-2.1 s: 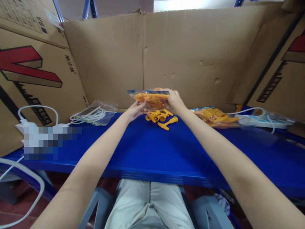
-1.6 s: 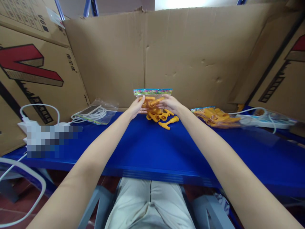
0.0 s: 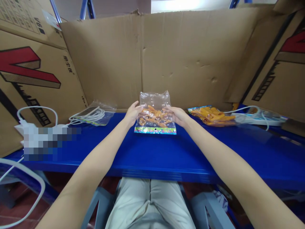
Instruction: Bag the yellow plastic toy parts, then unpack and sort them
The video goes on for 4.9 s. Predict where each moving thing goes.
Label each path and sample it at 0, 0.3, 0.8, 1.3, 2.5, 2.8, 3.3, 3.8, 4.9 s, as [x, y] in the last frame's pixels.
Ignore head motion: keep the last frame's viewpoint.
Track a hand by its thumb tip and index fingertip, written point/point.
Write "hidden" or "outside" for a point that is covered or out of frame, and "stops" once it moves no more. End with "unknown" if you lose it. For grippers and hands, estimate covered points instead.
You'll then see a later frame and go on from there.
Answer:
clear plastic bag with colorful header: [155, 113] [156, 113] [155, 110] [149, 115] [162, 95] [164, 93] [161, 93] [153, 78] hidden
left hand: [144, 106]/[138, 100] [143, 106]/[144, 107] [141, 104]/[141, 110] [130, 105]/[132, 105] [146, 109]/[144, 114] [153, 116]/[150, 106] [154, 118]/[164, 111] [142, 108]/[152, 104] unknown
right hand: [166, 106]/[166, 107] [169, 103]/[167, 107] [166, 103]/[167, 105] [162, 111]/[163, 113] [176, 100]/[175, 103] [176, 100]/[175, 103] [170, 102]/[171, 102] [164, 105]/[163, 102] [157, 127]/[155, 120]

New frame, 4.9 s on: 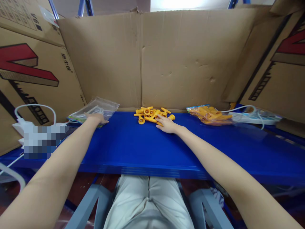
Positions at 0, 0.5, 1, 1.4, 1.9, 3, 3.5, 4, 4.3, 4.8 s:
clear plastic bag with colorful header: [208, 114] [208, 114] [208, 114] [205, 113] [206, 114] [160, 90] [159, 105] [157, 105] [158, 102] [155, 77]
right hand: [156, 126]/[154, 120] [162, 123]/[156, 120] [187, 106]/[190, 100] [198, 116]/[206, 110] [199, 112]/[202, 109] [167, 95]/[166, 89] [161, 112]/[161, 108] [163, 102]/[162, 101] [165, 90]/[165, 92] [169, 55]/[161, 65]

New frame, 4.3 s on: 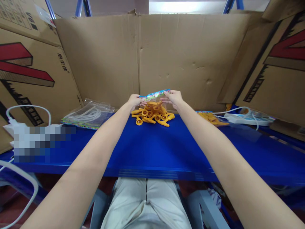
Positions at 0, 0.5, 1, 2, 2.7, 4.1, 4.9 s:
clear plastic bag with colorful header: [154, 103] [152, 78] [155, 83] [154, 104] [156, 106] [160, 105] [155, 98]
left hand: [147, 100]/[145, 98] [136, 63]/[136, 70] [139, 85]/[140, 83] [140, 103]/[140, 111] [144, 106]/[142, 108] [157, 124]/[155, 108] [142, 116]/[155, 109]
right hand: [163, 91]/[163, 93] [166, 57]/[158, 66] [178, 76]/[168, 91] [165, 100]/[165, 105] [169, 102]/[170, 106] [174, 104]/[172, 104] [173, 106]/[169, 106]

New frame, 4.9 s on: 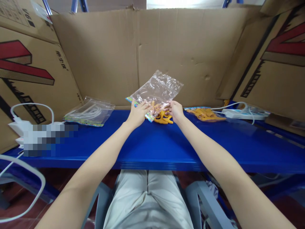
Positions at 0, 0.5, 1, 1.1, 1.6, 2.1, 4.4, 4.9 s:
clear plastic bag with colorful header: [155, 95] [132, 99] [101, 105] [92, 107] [94, 110] stops
clear plastic bag with colorful header: [205, 114] [205, 114] [205, 114] [205, 114] [205, 114] [203, 113] [166, 100] [158, 92]
pile of yellow plastic toy parts: [158, 113] [151, 111] [152, 111] [153, 111] [156, 112] stops
right hand: [172, 102]/[168, 102] [155, 119]/[154, 114] [159, 120]/[154, 117] [161, 119]/[157, 117] unknown

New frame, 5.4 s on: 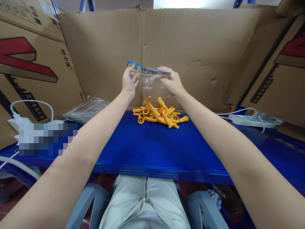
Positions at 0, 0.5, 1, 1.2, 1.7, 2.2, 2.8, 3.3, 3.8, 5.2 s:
clear plastic bag with colorful header: [150, 81] [154, 96] [154, 106] [152, 110] [154, 93] [156, 89] [147, 92] [150, 82] [162, 81] hidden
left hand: [131, 63]/[135, 68] [140, 92]/[139, 87] [142, 101]/[144, 98] [144, 100]/[146, 100] [144, 86]/[136, 79] [142, 76]/[143, 83] [133, 72]/[134, 83] [132, 75]/[135, 83] [143, 89]/[144, 88] unknown
right hand: [157, 74]/[155, 69] [167, 87]/[166, 82] [167, 106]/[170, 90] [163, 106]/[165, 92] [167, 93]/[165, 97] [170, 80]/[169, 83] [159, 86]/[162, 93] [166, 79]/[166, 86] [176, 86]/[173, 87] [164, 115]/[164, 108]

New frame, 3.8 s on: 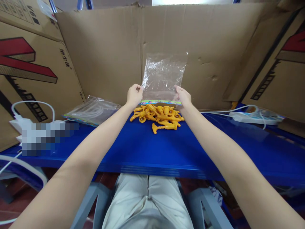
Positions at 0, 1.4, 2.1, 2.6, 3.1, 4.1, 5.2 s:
clear plastic bag with colorful header: [163, 80] hidden hidden [91, 108] stops
yellow plastic toy part: hidden hidden hidden hidden hidden [158, 102] [154, 110]
right hand: [176, 84]/[173, 86] [165, 114]/[164, 107] [167, 113]/[167, 109] [169, 112]/[172, 110] unknown

